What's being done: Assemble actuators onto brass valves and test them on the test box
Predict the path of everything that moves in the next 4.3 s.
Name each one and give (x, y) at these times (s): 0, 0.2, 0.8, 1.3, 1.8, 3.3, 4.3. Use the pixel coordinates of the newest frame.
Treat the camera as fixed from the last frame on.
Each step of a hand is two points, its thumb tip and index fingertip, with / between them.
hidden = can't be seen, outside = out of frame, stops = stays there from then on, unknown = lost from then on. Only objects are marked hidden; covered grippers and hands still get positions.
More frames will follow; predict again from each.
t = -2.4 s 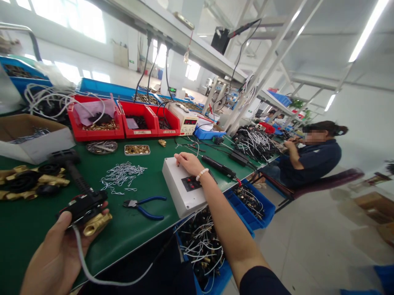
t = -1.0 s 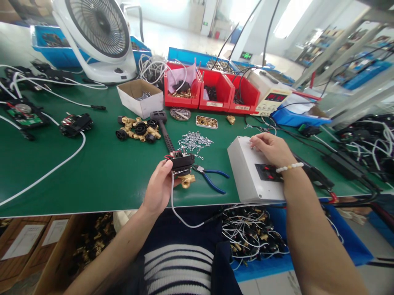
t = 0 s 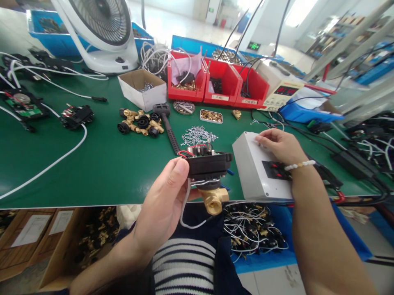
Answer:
black actuator with brass valve attached: (207, 174) (207, 172) (195, 165) (193, 167) (168, 174) (182, 188) (200, 174)
left hand: (185, 156)/(199, 152) (186, 155)/(203, 154) (173, 150)/(193, 150) (170, 152)/(196, 157) (180, 161)/(193, 162) (191, 176)/(215, 174) (180, 162)/(211, 161)

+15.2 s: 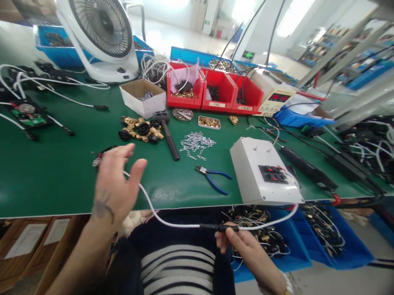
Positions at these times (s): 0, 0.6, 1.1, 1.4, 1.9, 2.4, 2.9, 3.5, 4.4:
black actuator with green circuit board and white lead: (105, 157) (175, 174) (208, 200) (209, 204) (210, 209) (212, 211) (212, 213) (189, 187) (188, 201)
white test cable with black connector: (233, 229) (221, 228) stops
left hand: (148, 162)/(136, 147) (180, 185)/(170, 156) (209, 221)/(206, 180) (211, 225)/(209, 181) (210, 232)/(210, 183) (209, 233)/(209, 182) (209, 233)/(209, 184) (192, 205)/(191, 168) (187, 193)/(186, 200)
right hand: (223, 229)/(214, 239) (264, 138)/(262, 145) (256, 142)/(255, 148) (260, 135)/(257, 150) (258, 138)/(256, 150) (258, 138)/(255, 150) (258, 139)/(255, 149) (284, 135)/(280, 134) (185, 223)/(193, 182)

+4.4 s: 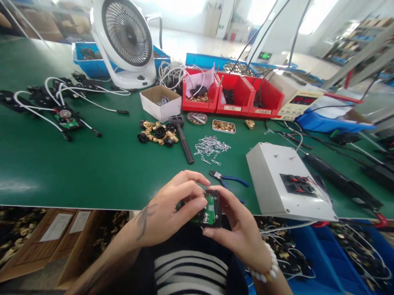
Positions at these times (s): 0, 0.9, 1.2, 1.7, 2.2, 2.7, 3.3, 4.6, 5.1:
black actuator with green circuit board and white lead: (205, 208) (187, 189) (189, 188) (191, 186) (193, 183) (211, 199) (199, 180) (196, 185) (197, 186)
brass valve with black collar: (145, 137) (156, 150) (217, 213) (239, 218) (240, 221) (240, 220) (222, 221) (229, 232) (218, 224)
left hand: (204, 199)/(202, 206) (161, 152)/(155, 148) (218, 223)/(225, 202) (193, 198)/(184, 174) (199, 195)/(192, 169) (208, 218)/(211, 177) (188, 170)/(199, 162) (175, 174)/(194, 163) (175, 177)/(197, 164)
right hand: (201, 231)/(209, 188) (206, 199)/(199, 189) (233, 197)/(212, 214) (240, 234)/(221, 193) (236, 234)/(226, 196) (253, 234)/(227, 202) (249, 228)/(217, 203) (228, 250)/(229, 211) (231, 247)/(216, 204)

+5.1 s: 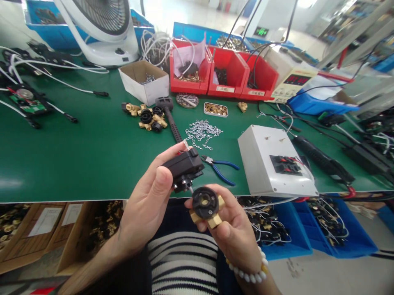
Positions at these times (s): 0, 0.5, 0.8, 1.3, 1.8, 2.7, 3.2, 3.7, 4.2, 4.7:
black actuator with green circuit board and white lead: (183, 169) (183, 166) (187, 168) (190, 168) (190, 169) (209, 163) (210, 170) (210, 173) (183, 159) (188, 164)
brass valve with black collar: (206, 206) (198, 204) (198, 203) (201, 204) (201, 205) (211, 190) (218, 201) (218, 201) (190, 174) (194, 181)
left hand: (159, 160)/(185, 146) (167, 162)/(180, 145) (175, 170)/(184, 145) (179, 171)/(185, 142) (177, 178)/(185, 144) (217, 209)/(194, 153) (217, 210)/(202, 159) (216, 207)/(205, 165) (191, 179)/(178, 155) (196, 187)/(184, 154)
right hand: (220, 228)/(206, 187) (205, 222)/(197, 187) (207, 216)/(195, 185) (210, 212)/(200, 184) (212, 216)/(201, 186) (222, 188)/(214, 176) (257, 174)/(227, 160) (248, 156)/(217, 157) (213, 148)/(207, 147) (210, 138)/(207, 138)

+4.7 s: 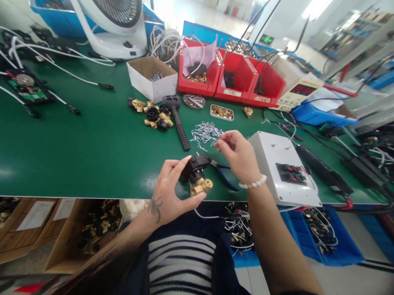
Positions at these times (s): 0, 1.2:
small metal retaining clip: (215, 143) (201, 171)
right hand: (217, 142)/(214, 142) (205, 167)/(200, 171)

